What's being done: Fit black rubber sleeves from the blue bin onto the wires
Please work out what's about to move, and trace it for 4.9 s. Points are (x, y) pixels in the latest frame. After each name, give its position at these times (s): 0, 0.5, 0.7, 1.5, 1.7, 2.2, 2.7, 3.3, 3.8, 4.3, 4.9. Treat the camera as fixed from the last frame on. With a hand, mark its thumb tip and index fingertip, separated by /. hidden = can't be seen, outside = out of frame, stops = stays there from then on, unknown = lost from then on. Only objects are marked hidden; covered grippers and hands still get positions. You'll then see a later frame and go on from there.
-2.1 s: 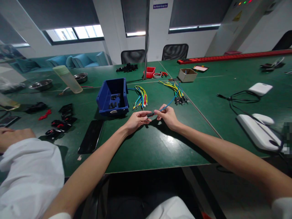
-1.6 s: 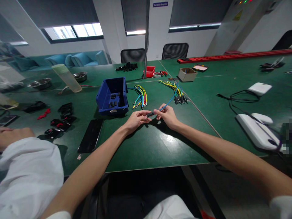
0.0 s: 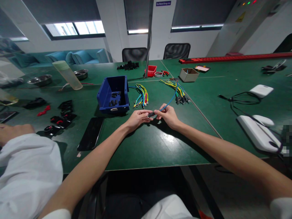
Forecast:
left hand: (150, 115)/(153, 113) (153, 119)/(153, 116) (153, 120)/(153, 116) (153, 119)/(152, 113) (152, 117)/(152, 115) stops
right hand: (155, 112)/(160, 110) (154, 113)/(160, 111) (154, 112)/(161, 111) (155, 111)/(161, 109) (154, 112)/(160, 111) (154, 113)/(158, 111) (153, 114)/(153, 110) (153, 117)/(152, 116) (152, 117)/(153, 112) (153, 117)/(156, 116) (152, 115)/(156, 114)

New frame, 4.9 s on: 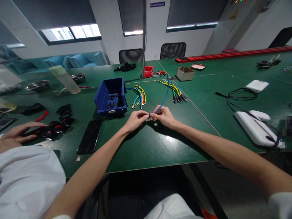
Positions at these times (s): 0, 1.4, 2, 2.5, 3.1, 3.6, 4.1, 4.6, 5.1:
blue wire: (167, 94) (152, 91) (156, 90) (155, 91) (157, 90) (169, 88) (181, 85) (179, 84) (177, 85)
black rubber sleeve: (150, 115) (148, 115) (152, 112) (151, 112) (153, 110) (167, 104) (180, 98) hidden hidden
left hand: (150, 117)/(150, 117) (148, 115)/(148, 116) (142, 117)/(146, 115) (133, 111)/(136, 108) (114, 104)/(118, 100) (120, 104)/(120, 105) (121, 104)/(120, 108) (121, 104)/(119, 107) (119, 105)/(117, 106)
right hand: (150, 116)/(154, 114) (149, 113)/(149, 108) (153, 109)/(153, 104) stops

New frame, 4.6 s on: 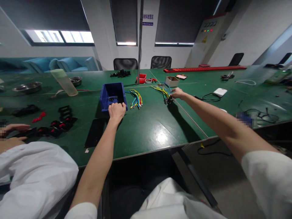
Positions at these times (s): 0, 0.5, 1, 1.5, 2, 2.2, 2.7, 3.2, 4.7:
black rubber sleeve: hidden hidden hidden hidden hidden hidden (118, 101) (123, 103) (137, 108)
left hand: (124, 104)/(120, 107) (122, 105)/(120, 106) (119, 104)/(119, 104) (120, 104)/(120, 104) (120, 105)/(120, 104) (120, 104)/(120, 104) (119, 103)/(119, 101) (125, 104)/(124, 102) (139, 110)/(137, 113)
right hand: (169, 97)/(171, 93) (170, 98)/(170, 95) (170, 98)/(170, 96) (169, 98)/(170, 95) (170, 99)/(170, 96) (170, 98)/(170, 96) (166, 93)/(166, 91) (140, 99)/(145, 99) (150, 102)/(152, 103)

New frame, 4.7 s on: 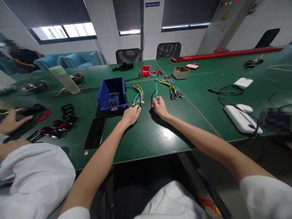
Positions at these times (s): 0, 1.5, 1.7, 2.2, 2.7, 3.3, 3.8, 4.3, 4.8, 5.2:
yellow-green wire: (157, 90) hidden (158, 88) (160, 87) (163, 88) (169, 90) (171, 90) (173, 88) stops
black rubber sleeve: (139, 106) (142, 112) (143, 112) (144, 114) (144, 113) (142, 113) (142, 113) (142, 109) (142, 109) (142, 112)
left hand: (141, 109)/(139, 111) (143, 113)/(142, 113) (143, 113)/(143, 112) (144, 115)/(144, 112) (143, 115)/(143, 114) (141, 114)/(141, 113) (142, 114)/(142, 114) (142, 111)/(142, 111) (142, 110)/(143, 110) (143, 113)/(144, 112)

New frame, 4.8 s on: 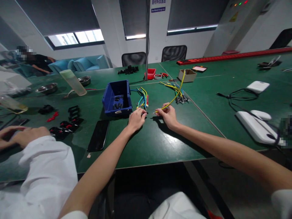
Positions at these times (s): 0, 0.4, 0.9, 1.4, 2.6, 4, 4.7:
black rubber sleeve: (146, 113) (146, 116) (146, 114) (147, 113) (151, 112) stops

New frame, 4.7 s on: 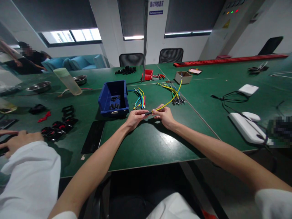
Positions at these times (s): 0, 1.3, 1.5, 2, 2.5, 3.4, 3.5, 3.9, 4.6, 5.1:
yellow-green wire: (173, 99) (175, 99) (175, 98) (173, 96) (175, 98) (175, 94) (176, 94) (171, 93) (170, 91) (171, 84)
black rubber sleeve: (149, 113) (149, 113) (149, 114) (149, 114) (150, 112) (149, 113) (150, 113) (150, 114) (150, 114) (159, 111)
left hand: (147, 116)/(148, 112) (147, 117)/(149, 112) (147, 118)/(148, 113) (147, 118)/(145, 115) (148, 115)/(145, 113) (148, 117)/(145, 115) (148, 116)/(146, 115) (148, 117)/(146, 116) (149, 118)/(148, 118) (124, 104)/(123, 104)
right hand: (153, 111)/(157, 110) (153, 112)/(157, 112) (152, 113)/(157, 112) (153, 113)/(156, 111) (154, 111)/(158, 110) (152, 111)/(157, 110) (152, 111)/(157, 110) (153, 111)/(157, 107) (153, 111)/(157, 100) (158, 106)/(161, 97)

